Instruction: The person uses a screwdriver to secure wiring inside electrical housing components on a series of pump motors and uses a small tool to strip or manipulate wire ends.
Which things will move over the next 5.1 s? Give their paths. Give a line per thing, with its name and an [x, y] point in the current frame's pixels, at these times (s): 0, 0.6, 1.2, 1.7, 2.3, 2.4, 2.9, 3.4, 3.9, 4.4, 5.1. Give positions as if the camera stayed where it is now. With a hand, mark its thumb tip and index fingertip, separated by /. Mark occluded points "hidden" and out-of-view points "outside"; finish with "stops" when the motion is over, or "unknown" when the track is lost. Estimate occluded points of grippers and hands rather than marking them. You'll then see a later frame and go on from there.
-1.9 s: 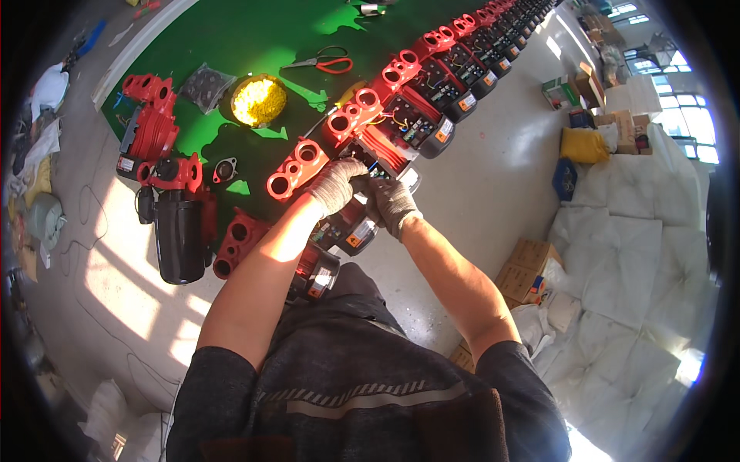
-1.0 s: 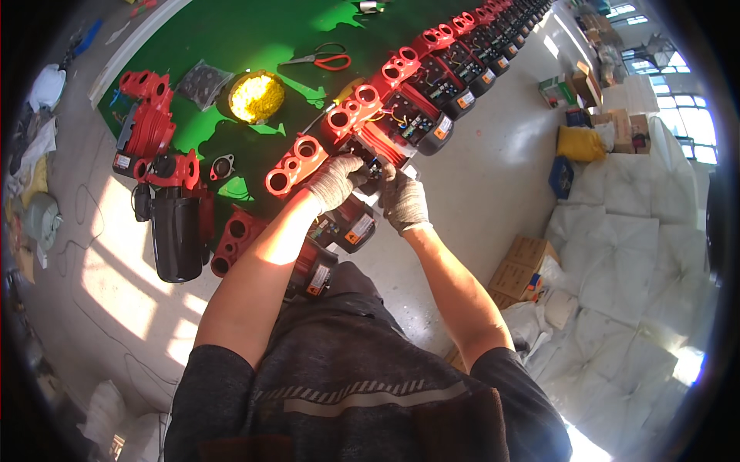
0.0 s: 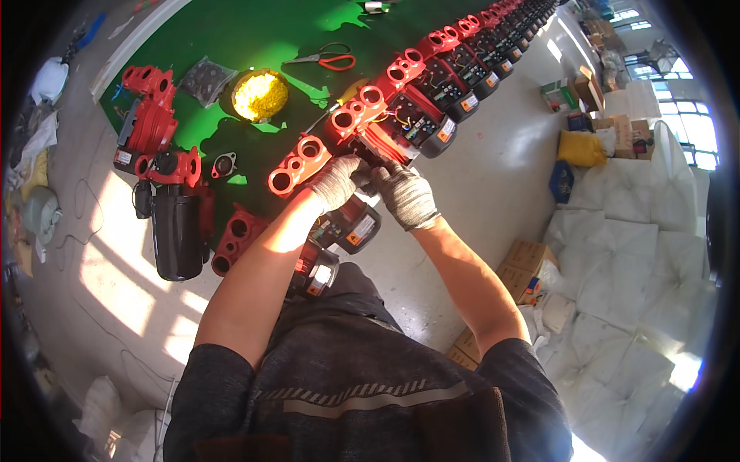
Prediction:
right hand: [379, 182]/[380, 168] [383, 160]/[381, 150] [390, 161]/[393, 160] [375, 164]/[372, 179] [382, 169]/[386, 172] [384, 169]/[382, 181] [379, 172]/[386, 168] [381, 173]/[383, 163] [380, 166]/[365, 180] [380, 182]/[384, 171] [377, 181]/[382, 171]

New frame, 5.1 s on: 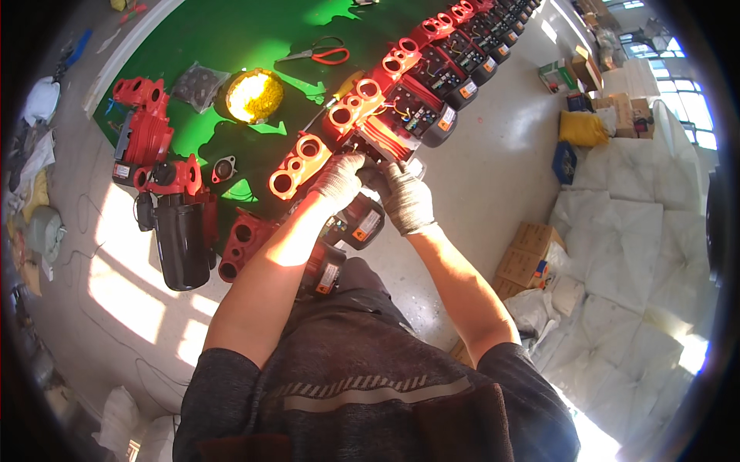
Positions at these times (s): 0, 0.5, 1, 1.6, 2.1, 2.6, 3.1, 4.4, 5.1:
yellow-handled screwdriver: [338, 96] [338, 96] [372, 95] [431, 54] [398, 264] [361, 243] [352, 235] [350, 219] [354, 214]
left hand: [370, 171]/[378, 167] [371, 174]/[376, 168] [383, 178]/[386, 170] [347, 170]/[348, 166] [355, 154]/[355, 147] [362, 157]/[363, 146] stops
right hand: [380, 176]/[384, 165] [394, 130]/[399, 126] [360, 85]/[347, 80] [448, 93]/[460, 72] [395, 293]/[417, 286] [352, 268]/[372, 269] [340, 255]/[359, 257] [333, 236]/[354, 234] [327, 233]/[348, 224]

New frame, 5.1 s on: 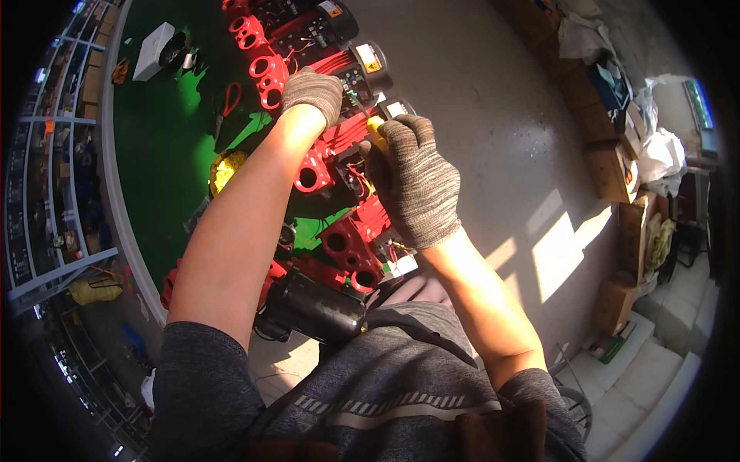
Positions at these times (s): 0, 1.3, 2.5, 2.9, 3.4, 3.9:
yellow-handled screwdriver: [375, 125] [388, 127] [395, 132] [391, 130] [395, 129] [389, 126]
right hand: [376, 160]/[376, 133] [393, 148]/[401, 127] [415, 120]/[440, 104] [407, 145]/[413, 109] [409, 142]/[412, 125] [403, 156]/[395, 129]

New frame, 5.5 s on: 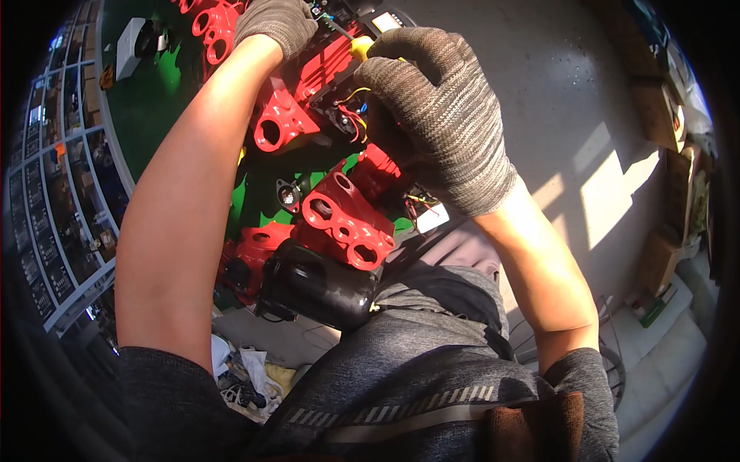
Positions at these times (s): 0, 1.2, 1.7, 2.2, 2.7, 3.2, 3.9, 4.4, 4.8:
yellow-handled screwdriver: [361, 46] [353, 47] [349, 55] [344, 50] [349, 47] [347, 48] [364, 52] [349, 37] [351, 36]
right hand: [385, 96]/[362, 69] [384, 106]/[351, 79] [351, 118]/[361, 75] [355, 109]/[337, 76] [356, 101]/[344, 68] [360, 91]/[346, 53] [389, 90]/[384, 59] [378, 66]/[388, 42] [375, 57]/[380, 34]

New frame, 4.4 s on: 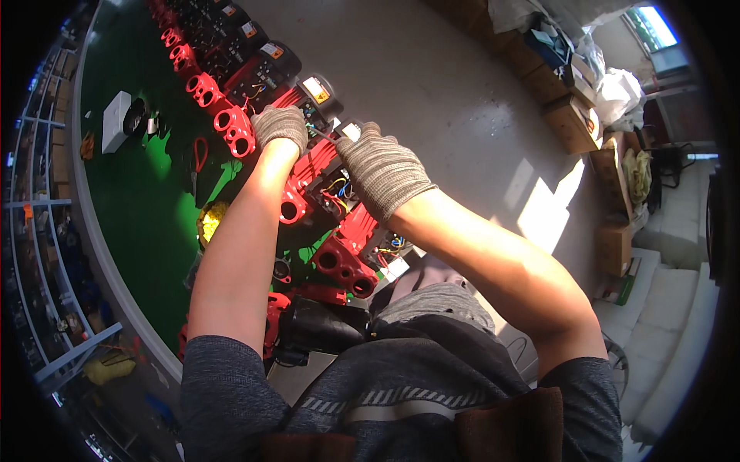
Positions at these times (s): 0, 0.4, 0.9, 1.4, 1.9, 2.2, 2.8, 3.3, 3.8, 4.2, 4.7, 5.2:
yellow-handled screwdriver: [336, 142] [336, 141] [326, 139] [322, 137] [335, 154] [341, 163] [410, 199] [436, 231] [438, 231] [372, 140] [296, 118] [292, 117]
left hand: [302, 124]/[290, 121] [301, 122]/[290, 120] [301, 124]/[290, 121] [303, 125]/[291, 122] [303, 125]/[290, 122] [302, 123]/[290, 121] [291, 133]/[284, 127] [270, 136]/[287, 126] [297, 133]/[295, 131] [277, 105]/[277, 97] [287, 133]/[282, 127] [263, 166]/[267, 157]
right hand: [356, 161]/[359, 144] [353, 155]/[354, 139] [342, 164]/[344, 156] [343, 171]/[345, 164] [338, 181]/[337, 164] [340, 158]/[336, 150] [407, 200]/[399, 189] [438, 230]/[427, 219] [433, 233]/[425, 219] [368, 149]/[362, 141] [299, 134]/[298, 123] [280, 153]/[280, 148]

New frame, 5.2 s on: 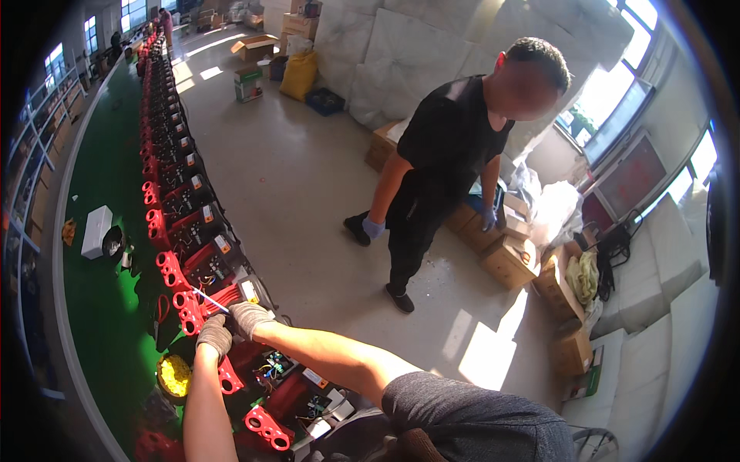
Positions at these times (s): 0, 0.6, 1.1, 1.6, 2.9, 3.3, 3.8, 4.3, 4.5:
yellow-handled screwdriver: [227, 310] [227, 307] [218, 315] [228, 310] [293, 387] [273, 370] [267, 368] [248, 364] [243, 362]
left hand: [205, 342]/[208, 334] [222, 321]/[226, 318] [217, 327]/[220, 319] [221, 327]/[224, 322] [220, 330]/[223, 323] [220, 329]/[226, 323] [218, 321]/[222, 318] [207, 329]/[222, 319] [210, 326]/[223, 320]
right hand: [217, 339]/[217, 333] [235, 322]/[238, 312] [229, 330]/[228, 319] [229, 323]/[236, 319] [300, 399]/[296, 375] [281, 384]/[281, 366] [275, 377]/[277, 363] [250, 376]/[251, 363] [250, 381]/[243, 368]

